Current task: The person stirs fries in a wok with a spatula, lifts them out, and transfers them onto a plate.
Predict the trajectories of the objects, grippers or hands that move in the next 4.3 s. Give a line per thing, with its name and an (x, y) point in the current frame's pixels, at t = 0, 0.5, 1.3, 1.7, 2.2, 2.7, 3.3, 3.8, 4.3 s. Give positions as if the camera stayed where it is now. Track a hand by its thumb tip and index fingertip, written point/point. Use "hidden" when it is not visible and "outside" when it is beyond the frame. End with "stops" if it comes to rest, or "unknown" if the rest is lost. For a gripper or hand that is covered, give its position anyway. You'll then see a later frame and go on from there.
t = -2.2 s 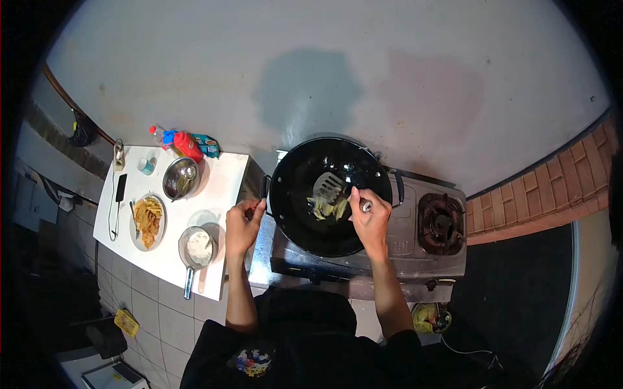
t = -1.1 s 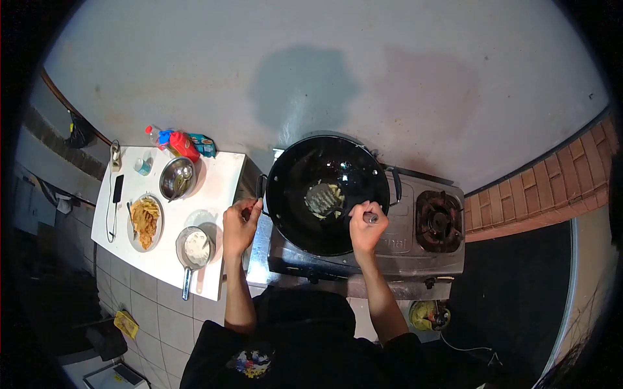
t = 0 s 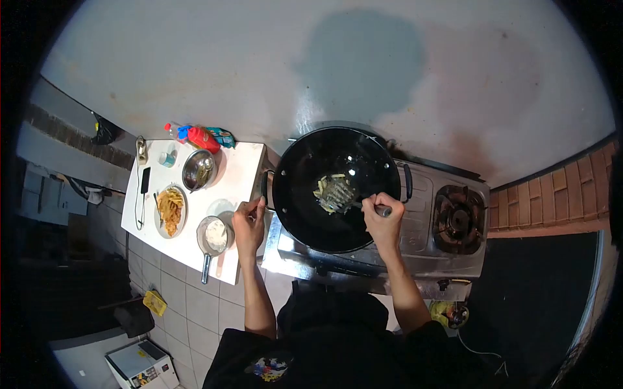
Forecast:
slotted spatula: (352, 201) (373, 196) (344, 195) (344, 194) (357, 201) (363, 201) (356, 198) (356, 210) (351, 206)
batch of pale yellow fries: (333, 193) (334, 195) (314, 195) (313, 199) (335, 203) (337, 203) (339, 204) (338, 202) (337, 200)
right hand: (368, 198)/(373, 212) (380, 185)/(390, 199) (360, 178)/(369, 193) (361, 176)/(368, 193) (373, 183)/(374, 197) (380, 186)/(379, 201) (372, 182)/(370, 198) (376, 196)/(373, 211) (368, 194)/(368, 209)

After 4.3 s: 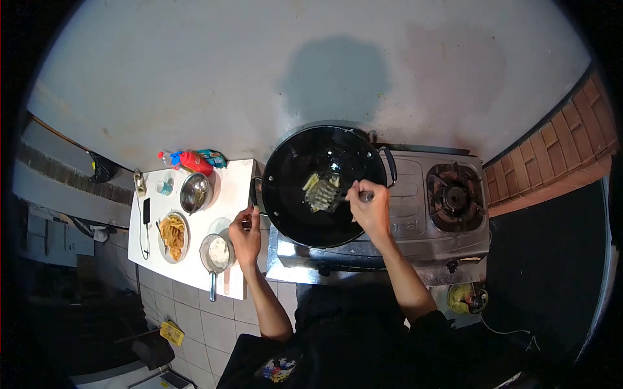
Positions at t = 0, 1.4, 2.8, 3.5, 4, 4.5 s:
right hand: (351, 181)/(354, 197) (353, 185)/(357, 198) (344, 188)/(354, 193) (350, 183)/(358, 190) (357, 178)/(365, 188) (361, 176)/(368, 187)

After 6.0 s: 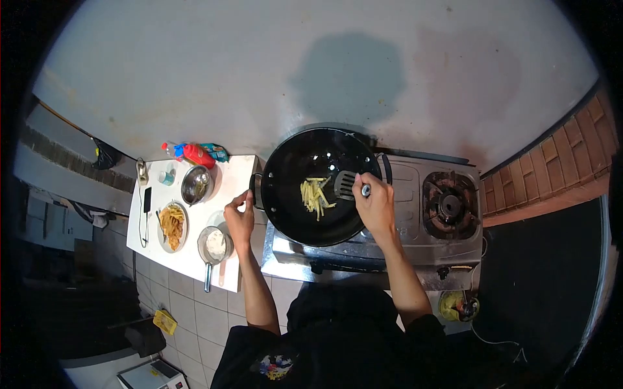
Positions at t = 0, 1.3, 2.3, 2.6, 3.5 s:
slotted spatula: (351, 188) (338, 194) (334, 201) (333, 195) (338, 197)
right hand: (356, 178)/(363, 185) (358, 181)/(353, 193) (362, 188)/(355, 202) (362, 186)/(353, 197) (358, 185)/(351, 197)

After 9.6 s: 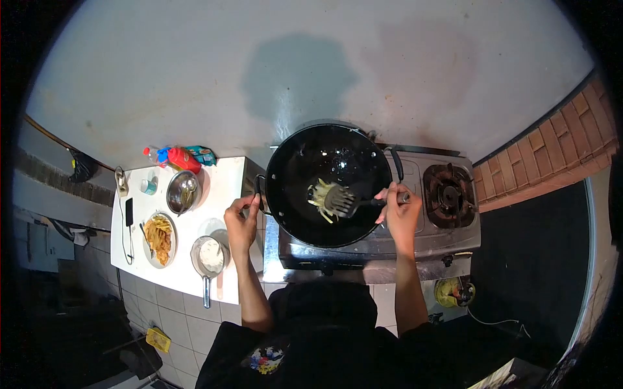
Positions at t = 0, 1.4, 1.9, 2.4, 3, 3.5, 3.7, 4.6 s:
slotted spatula: (355, 202) (370, 182) (356, 179) (333, 177) (339, 189) (341, 188) (335, 184) (323, 177)
batch of pale yellow fries: (324, 198) (325, 196) (309, 191) (300, 194) (308, 194) (309, 197) stops
right hand: (391, 182)/(382, 196) (381, 170)/(385, 182) (361, 151)/(363, 166) (348, 145)/(350, 162) (362, 158)/(360, 174) (361, 159)/(359, 176) (350, 157)/(350, 174) (323, 147)/(332, 158)

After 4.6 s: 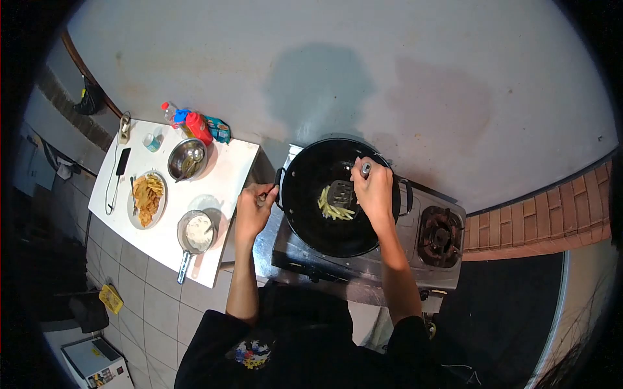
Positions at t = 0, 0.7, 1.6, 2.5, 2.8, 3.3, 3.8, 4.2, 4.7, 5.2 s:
slotted spatula: (347, 189) (340, 189) (339, 191) (343, 193) (352, 193) (366, 204) (362, 206) (367, 208) (373, 208) (358, 205)
right hand: (356, 161)/(360, 173) (348, 163)/(354, 175) (346, 167)/(351, 179) (352, 167)/(355, 179) (364, 169)/(369, 182) (376, 182)/(381, 196) (374, 186)/(379, 199) (381, 189)/(387, 203) (384, 190)/(390, 203) (367, 189)/(372, 200)

